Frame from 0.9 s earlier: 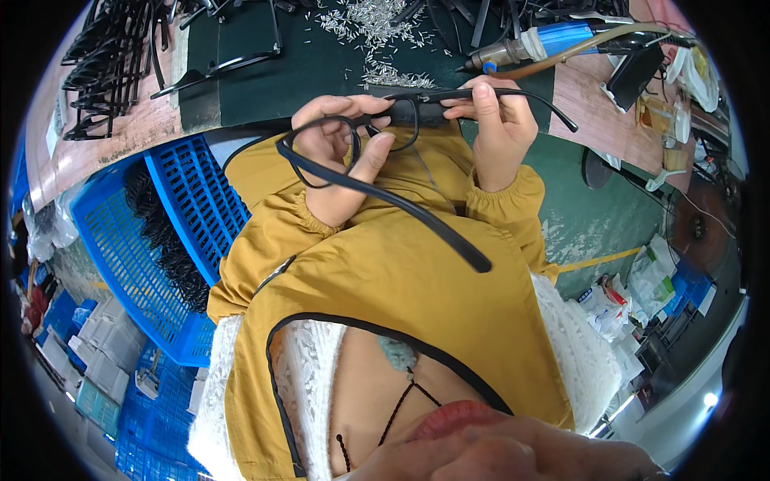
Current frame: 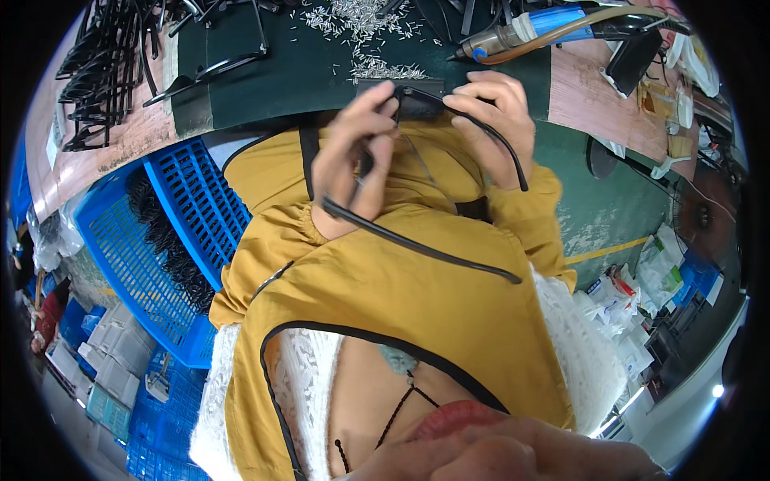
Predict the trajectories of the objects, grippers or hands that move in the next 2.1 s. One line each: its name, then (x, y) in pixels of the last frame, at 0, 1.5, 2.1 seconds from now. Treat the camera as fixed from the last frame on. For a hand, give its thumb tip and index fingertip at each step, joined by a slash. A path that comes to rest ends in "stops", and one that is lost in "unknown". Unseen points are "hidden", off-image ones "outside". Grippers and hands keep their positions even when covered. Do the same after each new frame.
black eyeglass frame: (365, 156) (384, 171) (266, 124)
blue electric screwdriver: (529, 29) (478, 22) outside
left hand: (386, 141)/(384, 117) (387, 164)/(401, 148) (276, 132)/(248, 124)
right hand: (462, 110)/(453, 96) outside outside

